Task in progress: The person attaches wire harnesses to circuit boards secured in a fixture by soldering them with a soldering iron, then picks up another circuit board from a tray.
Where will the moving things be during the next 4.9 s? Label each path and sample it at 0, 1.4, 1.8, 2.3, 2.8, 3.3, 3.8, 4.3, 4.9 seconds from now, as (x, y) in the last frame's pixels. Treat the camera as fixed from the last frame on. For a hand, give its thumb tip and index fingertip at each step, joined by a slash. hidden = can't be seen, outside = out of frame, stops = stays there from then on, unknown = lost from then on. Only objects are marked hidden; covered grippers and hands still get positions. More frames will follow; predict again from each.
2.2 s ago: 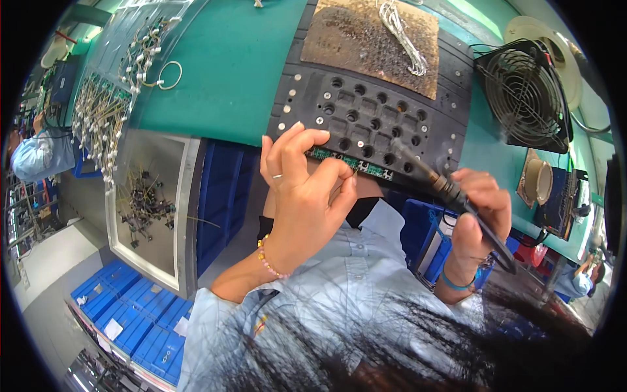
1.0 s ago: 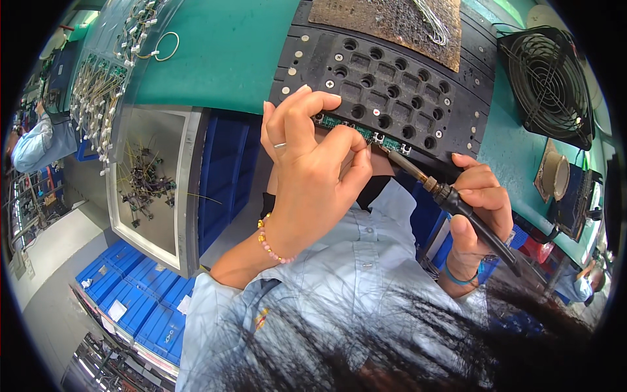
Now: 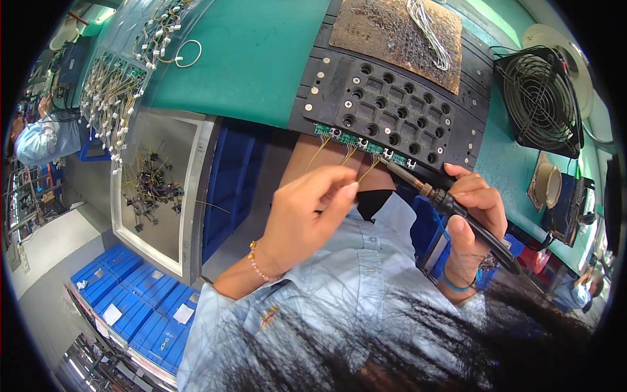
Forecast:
black soldering iron: (444, 203) (443, 196) (447, 195) (505, 161) (485, 145) (476, 144) (478, 150) (480, 149) (504, 155)
wire harness with white plug: hidden hidden hidden hidden hidden outside (353, 28) (367, 43) (414, 129)
left hand: (343, 196)/(343, 189) (364, 172)/(372, 175) (364, 171)/(373, 175) (343, 215)/(343, 197) (264, 83)/(267, 67) outside (330, 23)/(313, 31) (348, 40)/(325, 47) (400, 147)/(404, 142)
right hand: (447, 218)/(456, 204) (441, 207)/(452, 197) (450, 206)/(460, 195) (503, 181)/(505, 169) (474, 163)/(482, 146) (467, 157)/(474, 140) (469, 166)/(475, 147) (471, 163)/(478, 147) (515, 182)/(502, 144)

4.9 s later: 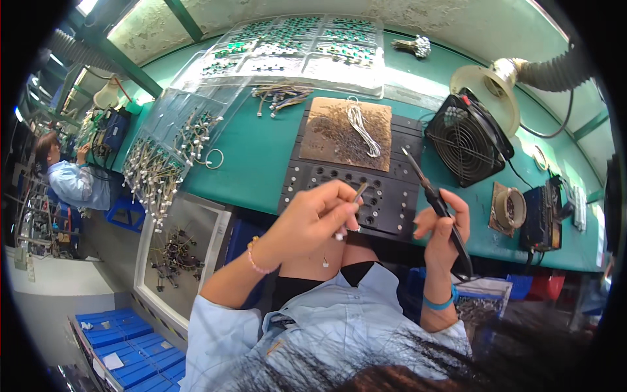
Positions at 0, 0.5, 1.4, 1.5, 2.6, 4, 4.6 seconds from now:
black soldering iron: (436, 201) (403, 209) (396, 219) (400, 217) (403, 253) (392, 262) (426, 231)
wire harness with white plug: (353, 203) (366, 252) (360, 247) (357, 247) (341, 235) hidden (341, 236)
left hand: (344, 216)/(348, 213) (359, 249)/(361, 244) (348, 238)/(347, 236) (346, 239)/(344, 236) (333, 239)/(331, 242) unknown
right hand: (446, 216)/(437, 194) (366, 242)/(387, 192) (371, 246)/(387, 214) (377, 244)/(392, 213) (396, 266)/(409, 250) (381, 275)/(395, 261) (422, 242)/(438, 230)

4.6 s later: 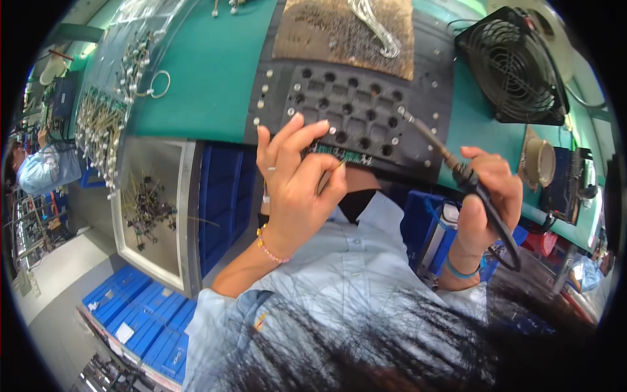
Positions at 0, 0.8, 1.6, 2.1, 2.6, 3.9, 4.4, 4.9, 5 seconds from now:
black soldering iron: (466, 178) (455, 92) (427, 205) (415, 212) (421, 208) (416, 207) (414, 207) (413, 207) (420, 208)
right hand: (460, 194)/(481, 179) (447, 109)/(458, 91) (422, 222)/(436, 202) (401, 229)/(419, 209) (408, 228)/(425, 207) (401, 225)/(418, 207) unknown

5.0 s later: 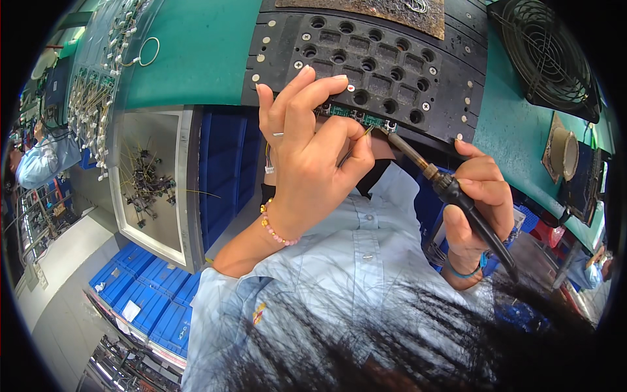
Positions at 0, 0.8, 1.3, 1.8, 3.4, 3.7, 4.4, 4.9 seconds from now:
right hand: (442, 206)/(462, 187) (429, 208)/(448, 188) (441, 208)/(459, 187) (445, 209)/(462, 187) (430, 206)/(451, 187) (431, 206)/(451, 187) (445, 209)/(463, 188) (437, 209)/(456, 190)

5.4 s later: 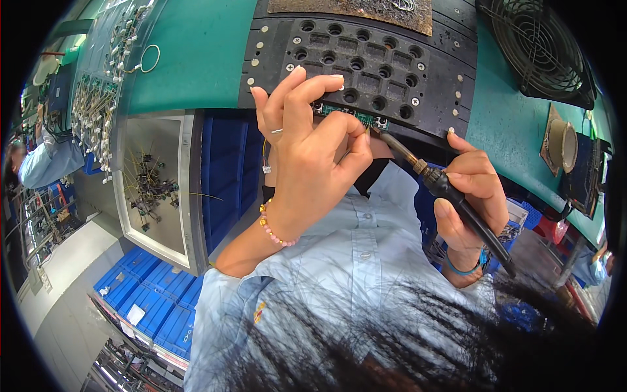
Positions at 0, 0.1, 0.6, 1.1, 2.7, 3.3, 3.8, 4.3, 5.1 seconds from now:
wire harness with white plug: (366, 130) (367, 130) (367, 133) (370, 132) (371, 133) (371, 133) (372, 133) (351, 153) (353, 155)
left hand: (346, 140)/(346, 144) (346, 141)/(346, 145) (348, 143)/(346, 147) (350, 143)/(346, 149) (349, 141)/(344, 145) (349, 141)/(345, 145) (351, 139)/(347, 144) (318, 148)/(315, 147) (328, 167)/(330, 160)
right hand: (427, 201)/(447, 183) (432, 200)/(452, 183) (441, 206)/(460, 185) (434, 203)/(454, 183) (432, 206)/(448, 188) (425, 203)/(444, 186) (439, 207)/(456, 187) (439, 207)/(454, 187) (440, 186)/(458, 178)

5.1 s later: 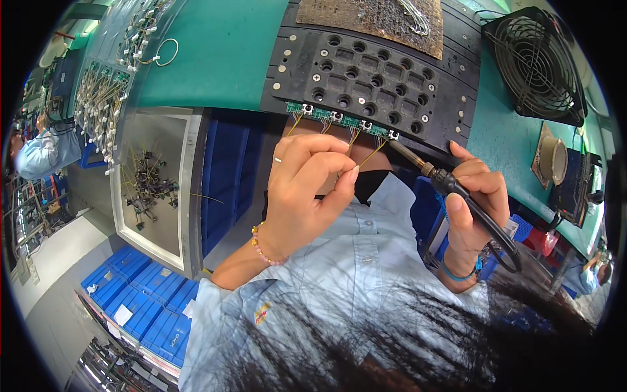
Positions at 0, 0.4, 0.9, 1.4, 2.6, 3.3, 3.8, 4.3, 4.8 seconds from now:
black soldering iron: (446, 183) (465, 186) (448, 81) (449, 78) (470, 99) (467, 109) (464, 111) (465, 95) (466, 75)
wire harness with white plug: (352, 142) (352, 142) (345, 151) (319, 168) hidden hidden hidden hidden hidden
wire harness with white plug: (362, 164) (362, 162) (364, 158) (343, 171) hidden hidden hidden hidden hidden
left hand: (339, 174)/(342, 167) (307, 168)/(303, 156) (334, 172)/(343, 147) (318, 196)/(334, 183) (114, 12)/(114, 20) (134, 20)/(130, 16) outside unknown
right hand: (442, 194)/(458, 188) (469, 197)/(481, 186) (420, 134)/(447, 73) (422, 136)/(443, 72) (444, 137)/(459, 103) (441, 140)/(457, 106) (436, 144)/(452, 110) (448, 117)/(461, 90) (444, 93)/(453, 66)

